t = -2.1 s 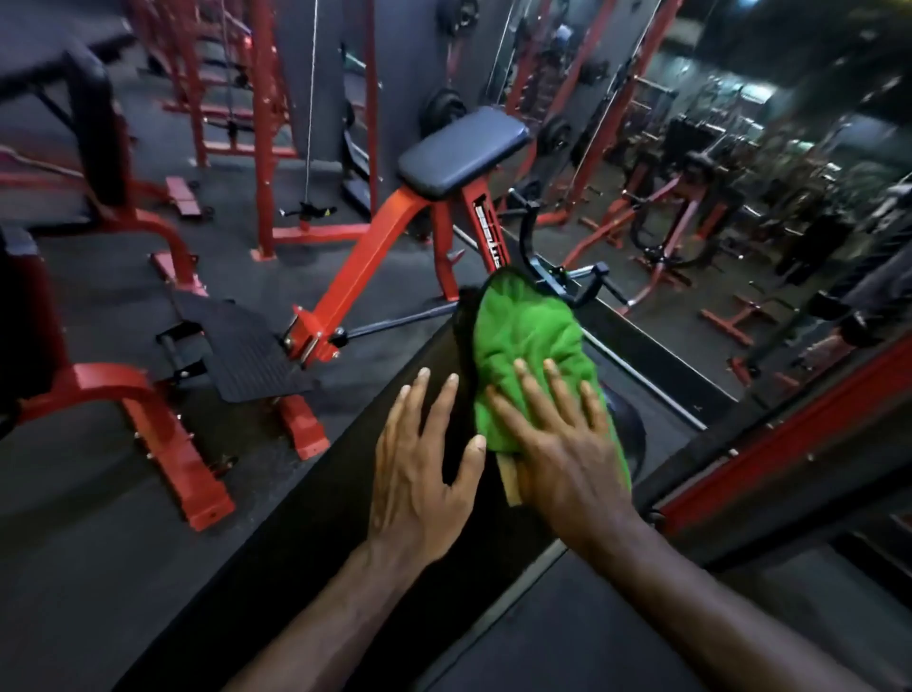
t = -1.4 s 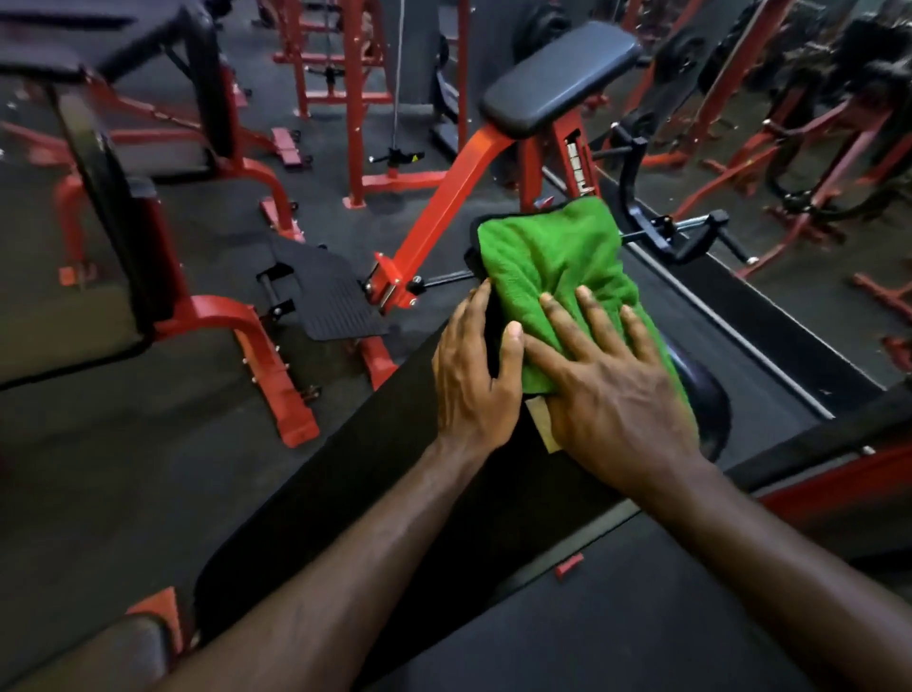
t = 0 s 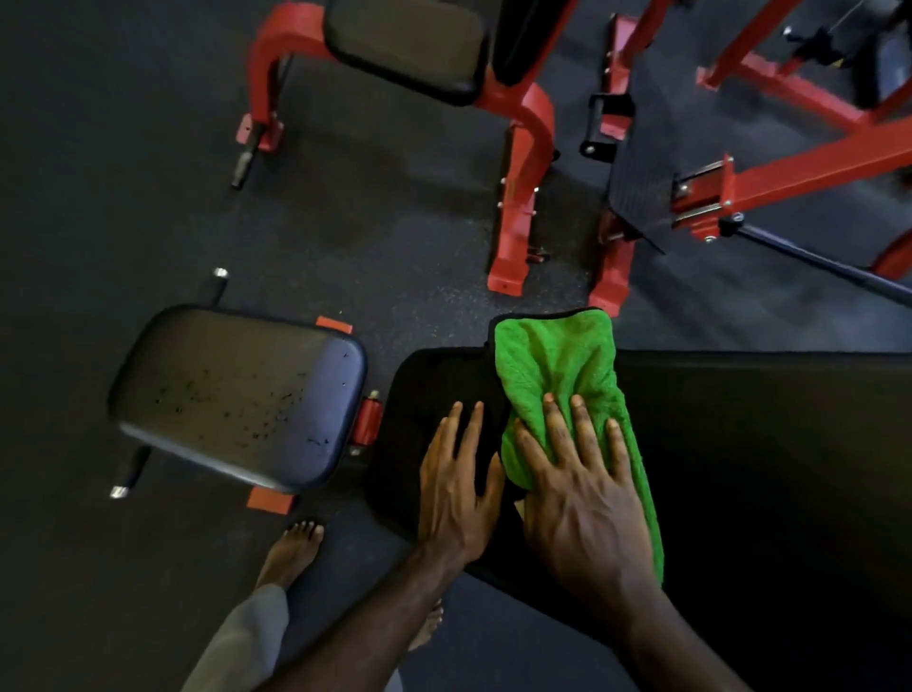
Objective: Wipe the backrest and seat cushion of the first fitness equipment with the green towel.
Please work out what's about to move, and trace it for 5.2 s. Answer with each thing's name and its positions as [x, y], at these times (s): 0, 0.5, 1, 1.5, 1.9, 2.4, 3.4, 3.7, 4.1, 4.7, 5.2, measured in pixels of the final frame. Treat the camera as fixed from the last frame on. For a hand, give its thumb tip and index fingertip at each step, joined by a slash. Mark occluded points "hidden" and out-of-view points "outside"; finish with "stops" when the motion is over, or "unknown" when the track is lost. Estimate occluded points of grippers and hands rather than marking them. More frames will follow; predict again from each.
green towel: [570, 407] [475, 401] [404, 404] [421, 349] [489, 345] [691, 347] [526, 446] [436, 440] [384, 420] [313, 362] [318, 367]
left hand: [497, 451]/[478, 407] [420, 451]/[399, 427] [378, 452]/[374, 428] [399, 381]/[399, 373] [462, 352]/[458, 344] [647, 362]/[640, 353] [474, 463]/[470, 438] [402, 472]/[403, 452] [342, 449]/[351, 422] [249, 339]/[258, 327] [212, 322]/[209, 302]
right hand: [525, 499]/[526, 433] [446, 481]/[446, 433] [371, 458]/[376, 429] [389, 379]/[397, 358] [475, 348]/[482, 345] [665, 367]/[675, 334] [497, 547]/[493, 473] [417, 518]/[410, 469] [353, 475]/[363, 450] [280, 416]/[306, 365] [264, 396]/[327, 351]

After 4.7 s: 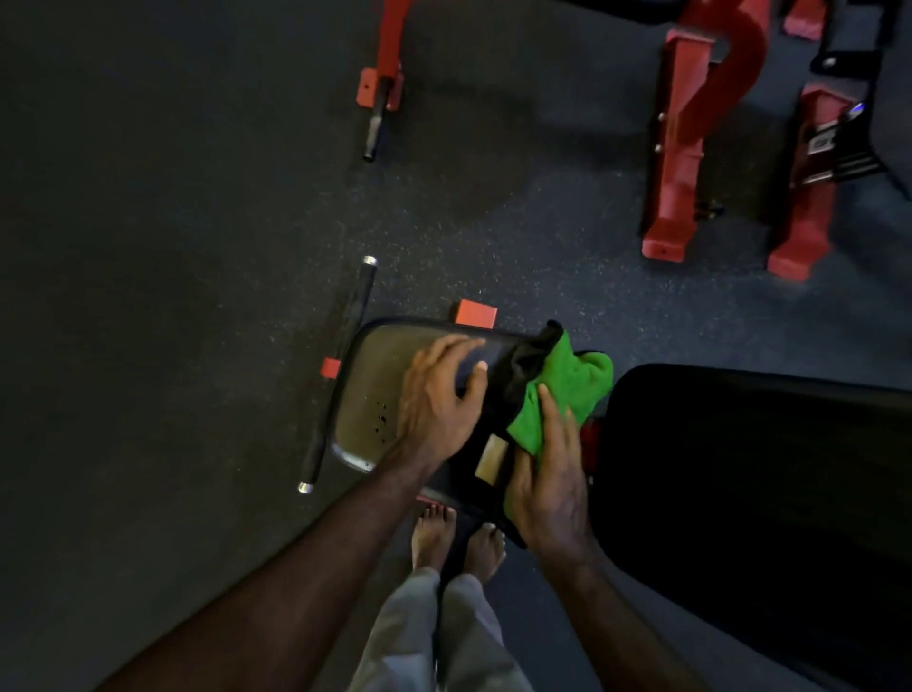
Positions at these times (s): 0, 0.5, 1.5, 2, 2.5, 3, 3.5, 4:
green towel: [553, 391] [541, 388] [527, 384] [539, 362] [526, 361] [541, 399] [555, 375] [561, 382]
left hand: [479, 365]/[478, 346] [418, 337]/[407, 311] [430, 345]/[420, 319] stops
right hand: [524, 455]/[543, 394] [485, 422]/[549, 368] [483, 423]/[541, 384] [466, 361]/[534, 351] [475, 396]/[528, 364] [479, 404]/[536, 403] [501, 389]/[543, 355] [504, 371]/[556, 343]

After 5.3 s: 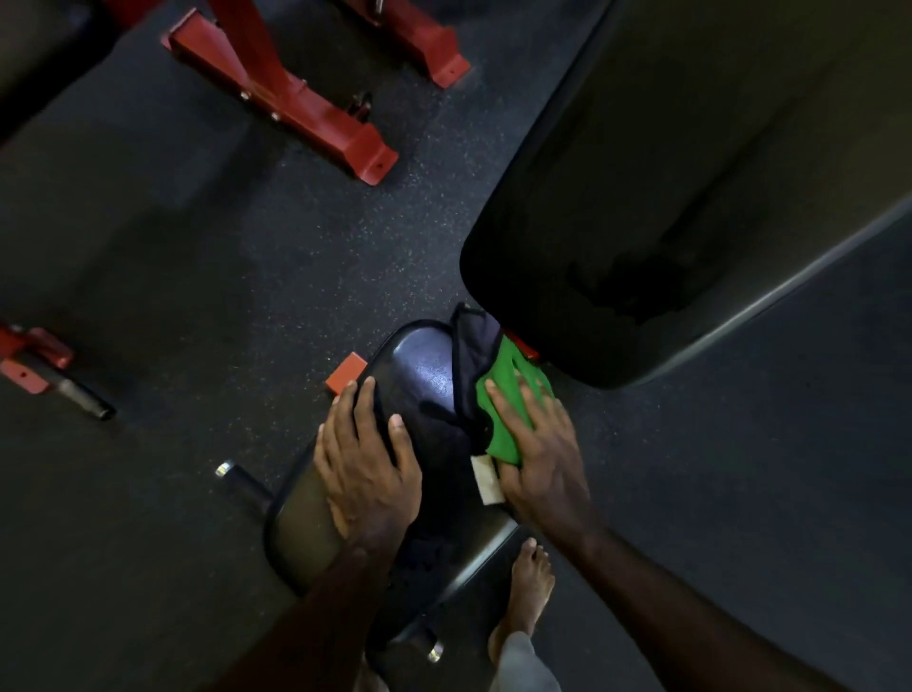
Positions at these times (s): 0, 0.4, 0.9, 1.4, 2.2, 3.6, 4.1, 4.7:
green towel: [502, 388] [548, 421] [529, 408] [492, 410] [443, 339] [534, 426] [468, 418] [387, 411]
left hand: [389, 421]/[364, 386] [391, 421]/[363, 386] [392, 421]/[364, 386] [388, 420]/[363, 386] [384, 421]/[357, 390] [389, 422]/[356, 386] [372, 424]/[356, 386] [282, 502]/[284, 478]
right hand: [498, 455]/[493, 380] [540, 473]/[559, 411] [515, 480]/[533, 405] [439, 489]/[448, 406] [399, 390]/[399, 319] [486, 501]/[527, 434] [449, 521]/[444, 437] [398, 499]/[366, 424]

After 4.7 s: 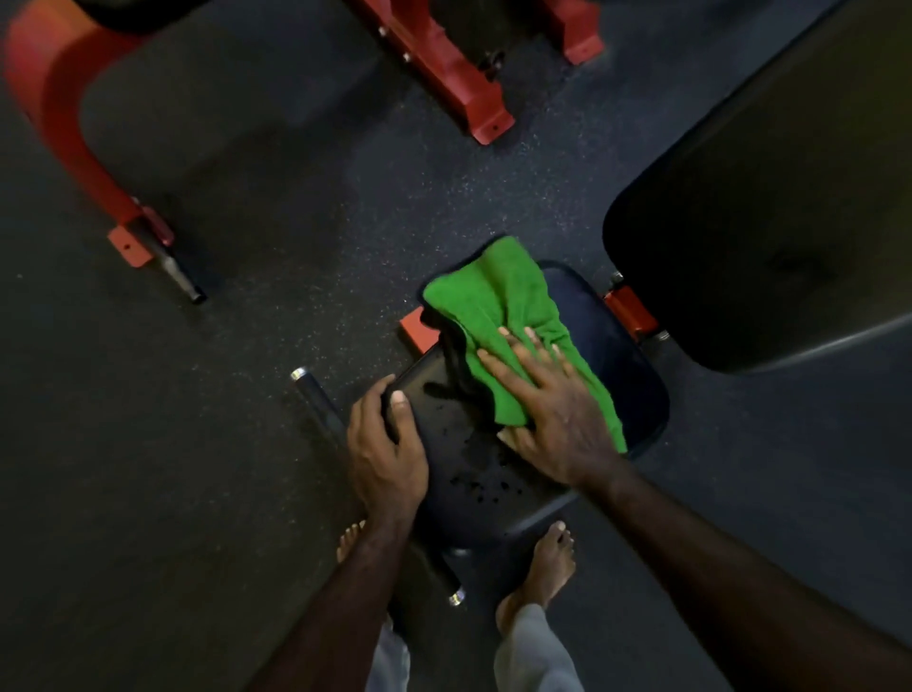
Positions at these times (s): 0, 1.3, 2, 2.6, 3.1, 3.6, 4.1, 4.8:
green towel: [510, 337] [452, 332] [462, 360] [491, 414] [456, 451] [430, 412] [409, 406] [386, 438]
left hand: [396, 395]/[394, 378] [371, 400]/[387, 384] [372, 404]/[387, 388] [380, 407]/[397, 389] [377, 410]/[398, 390] [358, 426]/[396, 414] [329, 434]/[379, 422] [308, 444]/[367, 435]
right hand: [498, 424]/[490, 343] [449, 375]/[435, 314] [450, 413]/[452, 350] [484, 492]/[496, 428] [426, 540]/[425, 470] [394, 489]/[396, 419] [380, 453]/[382, 391] [366, 507]/[349, 460]

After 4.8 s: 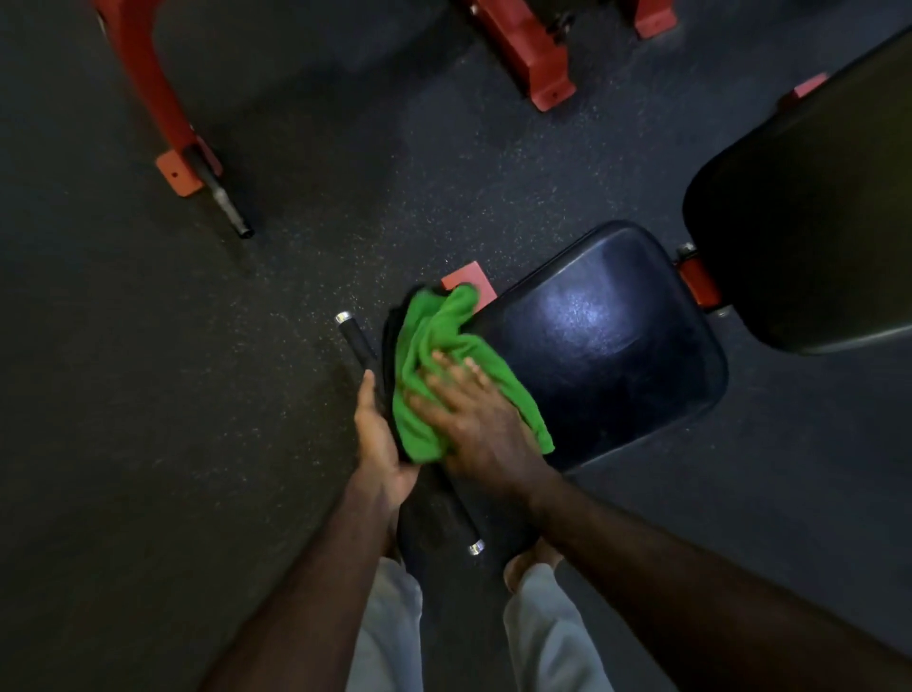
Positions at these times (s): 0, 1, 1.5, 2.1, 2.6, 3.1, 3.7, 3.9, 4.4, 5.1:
green towel: [453, 374] [508, 425] [550, 401] [586, 402] [559, 406] [597, 381] [651, 382] [625, 387] [609, 372] [673, 376]
left hand: [374, 373]/[426, 373] [435, 349]/[461, 351] [464, 337]/[455, 321] [520, 363]/[512, 365] [532, 375]/[523, 358] [541, 349]/[553, 348] [563, 340]/[555, 320] [566, 322]/[554, 322] [487, 304]/[490, 302] [471, 299]/[469, 347]
right hand: [430, 436]/[414, 391] [482, 496]/[482, 418] [492, 429]/[542, 408] [610, 424]/[620, 391] [624, 403]/[639, 372] [685, 328]/[680, 338] [710, 398]/[712, 395] [676, 362]/[684, 370] [537, 338]/[590, 296] [612, 348]/[673, 317]

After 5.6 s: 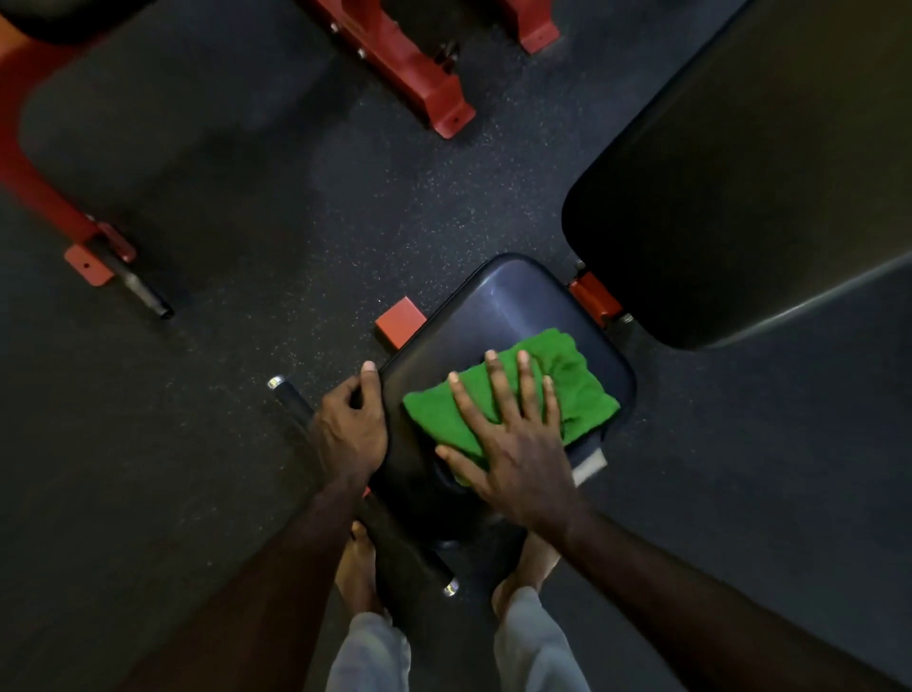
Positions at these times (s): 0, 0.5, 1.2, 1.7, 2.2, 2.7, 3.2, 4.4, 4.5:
green towel: [510, 397] [538, 307] [522, 277] [541, 338] [587, 401] [573, 420] [518, 460] [423, 505] [445, 518]
left hand: [368, 364]/[375, 411] [366, 365]/[377, 409] [366, 365]/[372, 411] [365, 365]/[375, 409] [367, 363]/[379, 393] [443, 423]/[452, 365] [442, 423]/[453, 366] [488, 380]/[520, 352] [489, 377]/[520, 351]
right hand: [445, 438]/[463, 370] [483, 306]/[517, 257] [473, 264]/[503, 247] [489, 372]/[503, 312] [535, 372]/[587, 349] [537, 394]/[593, 381] [489, 448]/[552, 446] [433, 479]/[441, 560] [461, 504]/[453, 575]

